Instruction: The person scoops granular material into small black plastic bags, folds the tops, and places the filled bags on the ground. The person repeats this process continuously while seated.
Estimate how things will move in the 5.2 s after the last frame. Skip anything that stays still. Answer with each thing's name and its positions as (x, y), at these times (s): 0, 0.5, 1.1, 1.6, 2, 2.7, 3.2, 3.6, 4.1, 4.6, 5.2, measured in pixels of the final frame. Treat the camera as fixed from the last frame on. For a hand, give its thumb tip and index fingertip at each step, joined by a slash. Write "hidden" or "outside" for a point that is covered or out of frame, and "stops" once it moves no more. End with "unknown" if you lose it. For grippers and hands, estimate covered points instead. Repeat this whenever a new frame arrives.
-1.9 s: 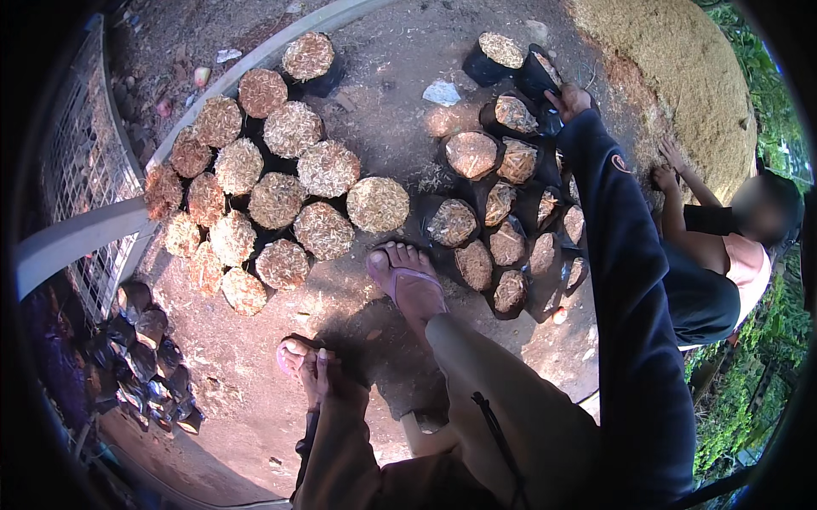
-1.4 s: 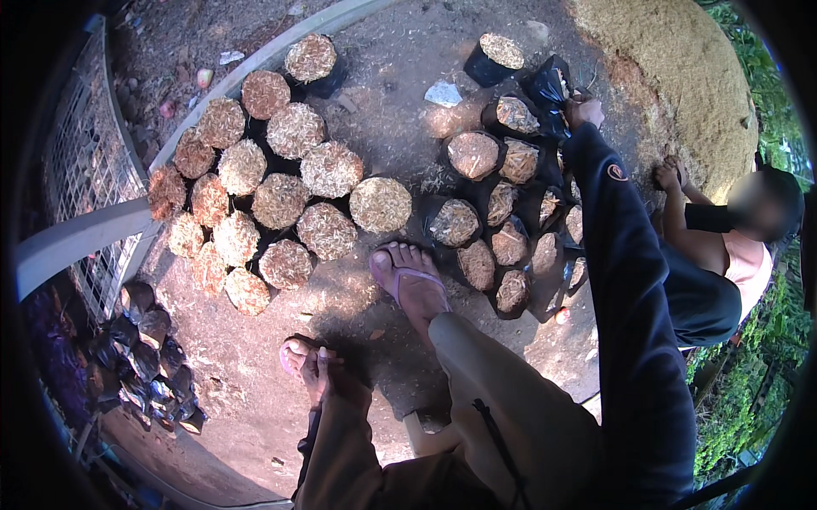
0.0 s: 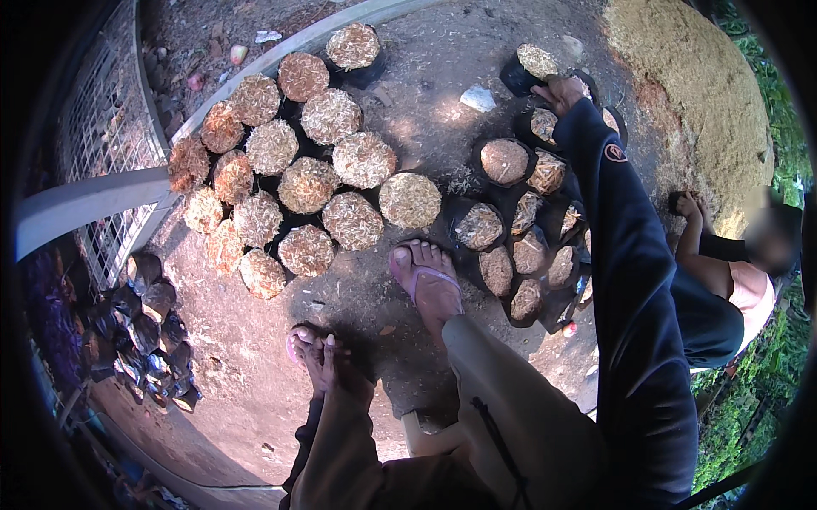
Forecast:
black bag heaped with husks: (532, 65) (530, 60) (410, 93) (390, 108) stops
partly filled black plastic bag: hidden hidden hidden hidden hidden (97, 349) (97, 349) (100, 345) (112, 355) (369, 306) (364, 294)
left hand: (330, 338)/(335, 340) (329, 337)/(335, 342) (327, 335)/(336, 341) (327, 335)/(336, 342) (330, 335)/(339, 341) (243, 331)/(252, 328) (123, 352)/(129, 359) (98, 355)/(98, 355) (121, 388)/(123, 386) (353, 343)/(352, 333) (354, 323)/(346, 322)
right hand: (537, 72)/(535, 81) (543, 73)/(543, 72) (443, 100)/(435, 85) (419, 117)/(416, 102) (422, 113)/(426, 98) (498, 120)/(496, 111) (490, 143)/(487, 132) (468, 148)/(465, 139) (441, 160)/(442, 154) (387, 313)/(393, 275) (401, 287)/(390, 266)

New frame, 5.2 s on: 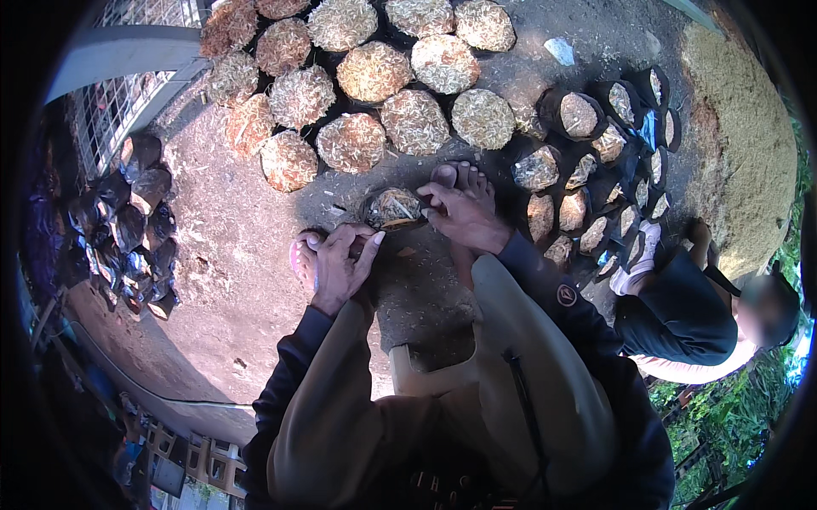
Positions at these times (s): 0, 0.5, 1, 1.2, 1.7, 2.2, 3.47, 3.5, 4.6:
partly filled black plastic bag: (393, 208) (389, 216) (448, 208) (556, 160) (690, 176) (660, 160) (667, 168) (667, 168) hidden
left hand: (376, 238)/(367, 235) (359, 230)/(351, 233) (331, 253)/(332, 256) (325, 253)/(326, 259) (322, 247)/(322, 256) (322, 247)/(322, 256) (320, 250)/(320, 257) (320, 250)/(320, 257) (349, 244)/(346, 250)
right hand: (433, 209)/(427, 185) (423, 213)/(416, 189) (491, 215)/(471, 189) (599, 182)/(585, 148) (692, 198)/(691, 193) (661, 178)/(659, 172) (659, 163)/(661, 170) (659, 163)/(661, 170) (688, 150)/(685, 148)

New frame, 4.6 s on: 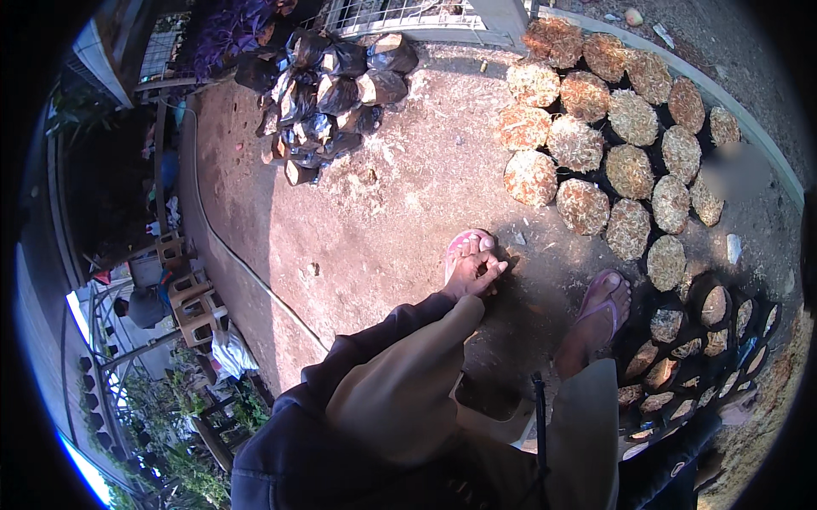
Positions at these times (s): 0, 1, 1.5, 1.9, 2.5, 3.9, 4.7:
partly filled black plastic bag: (296, 99) (296, 99) (299, 102) (299, 99) (332, 142) (551, 279) (552, 278)
left hand: (502, 268)/(492, 270) (288, 120)/(301, 127) (298, 114)/(302, 115) (320, 124)/(301, 125) (320, 166)/(328, 169) (522, 280)/(512, 279) (517, 281)/(510, 279)
right hand: (755, 387)/(754, 384) (593, 283)/(598, 285) (580, 275)/(583, 274) (587, 283)/(589, 280) (579, 293)/(582, 283) (571, 291)/(571, 293) (568, 295)/(572, 291)

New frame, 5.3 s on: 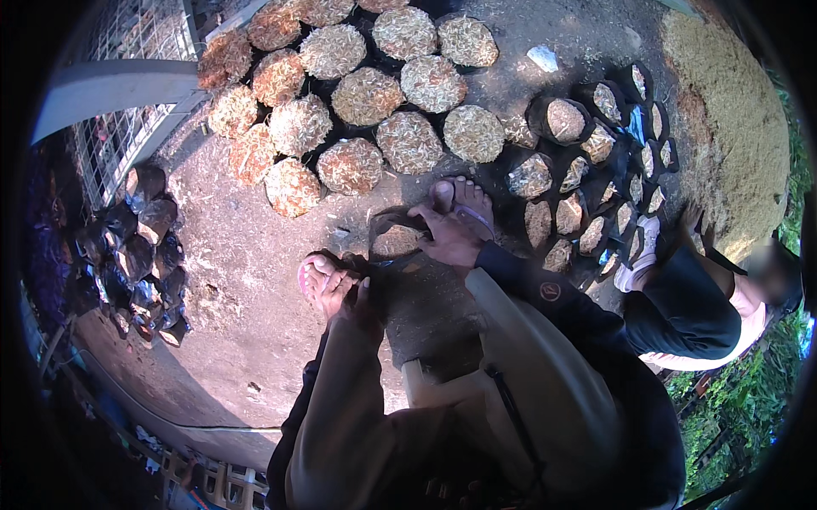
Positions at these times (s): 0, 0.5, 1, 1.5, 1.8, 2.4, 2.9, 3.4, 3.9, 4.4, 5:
partly filled black plastic bag: (397, 237) (404, 243) (498, 233) (650, 213) (653, 202) (648, 192) (648, 191) (647, 172) stops
right hand: (419, 239)/(413, 216) (434, 229)/(413, 212) (528, 231)/(512, 201) (646, 240)/(650, 223) (648, 225)/(653, 210) (642, 215)/(645, 211) (648, 213)/(649, 208) (646, 196)/(646, 189) (650, 192)/(640, 187) (652, 185)/(660, 178) (431, 252)/(429, 236)

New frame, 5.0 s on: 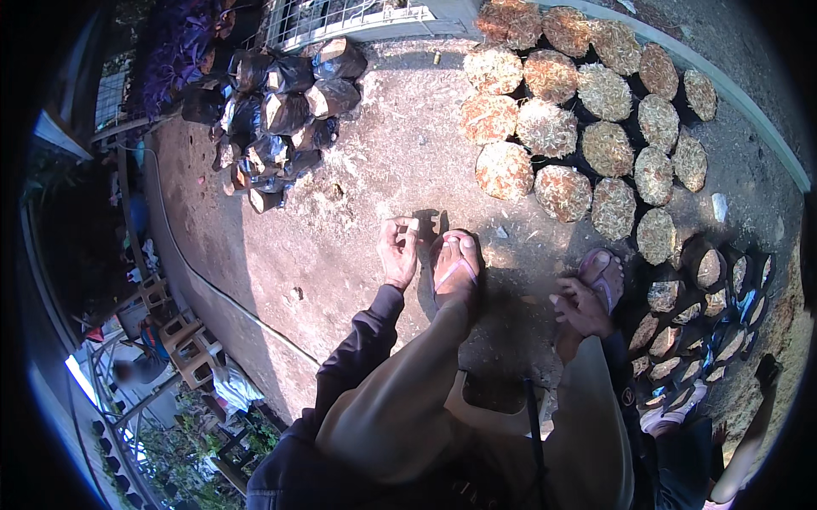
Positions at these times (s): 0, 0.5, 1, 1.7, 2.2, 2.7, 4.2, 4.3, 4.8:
partly filled black plastic bag: (267, 152) (267, 152) (261, 151) (256, 136) (337, 220) (382, 228) (390, 231) (390, 232) (389, 225)
black bag heaped with husks: hidden hidden (730, 213) (730, 213) (730, 213) (726, 205) (707, 136) (709, 136) (716, 144)
left hand: (413, 223)/(412, 223) (272, 125)/(298, 127) (278, 125)/(279, 125) (266, 159)/(253, 154) (328, 251)/(328, 239) (359, 255)/(365, 246) (370, 257)/(375, 249) (371, 257)/(375, 250) (371, 247)/(378, 242)
right hand: (553, 298)/(556, 283) (562, 289)/(563, 278) (563, 290)/(563, 279) (550, 289)/(553, 277) (719, 228)/(760, 207) (711, 215)/(739, 187) (694, 151)/(712, 112) (697, 155)/(715, 112) (717, 158)/(729, 148)

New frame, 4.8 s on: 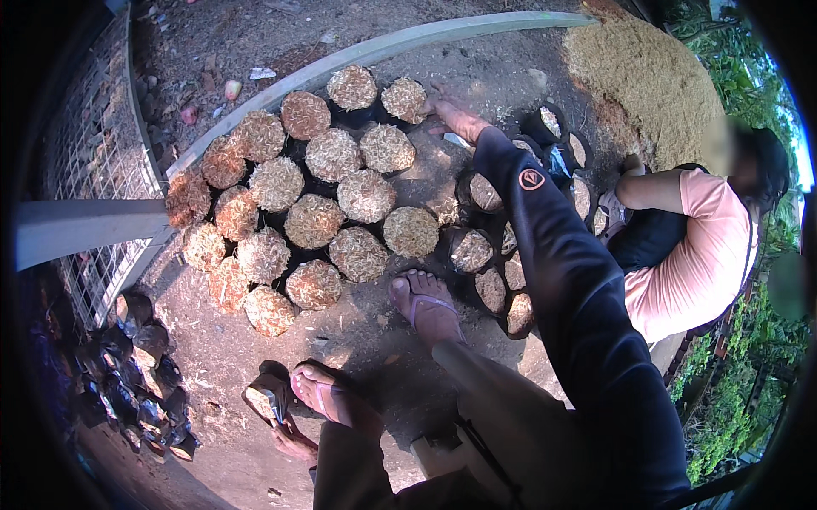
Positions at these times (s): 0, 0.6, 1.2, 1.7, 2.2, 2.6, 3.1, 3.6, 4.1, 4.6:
partly filled black plastic bag: (267, 398) (307, 370) (369, 329) (371, 328) (374, 330) (402, 336) (550, 258) (567, 231) (573, 232) (590, 189)
left hand: (272, 422)/(273, 414) (293, 399)/(299, 392) (351, 350)/(347, 355) (348, 349)/(341, 357) (351, 350)/(347, 357) (376, 355)/(368, 358) (335, 365)/(340, 371) (338, 368)/(339, 375) (342, 366)/(343, 374) (336, 366)/(337, 371)
right hand: (420, 107)/(430, 84) (429, 215)/(429, 212) (388, 332)/(382, 309) (395, 332)/(385, 317) (399, 322)/(391, 308) (430, 328)/(410, 317) (581, 271)/(571, 251) (584, 247)/(577, 236) (591, 249)/(583, 245) (611, 240)/(610, 231)

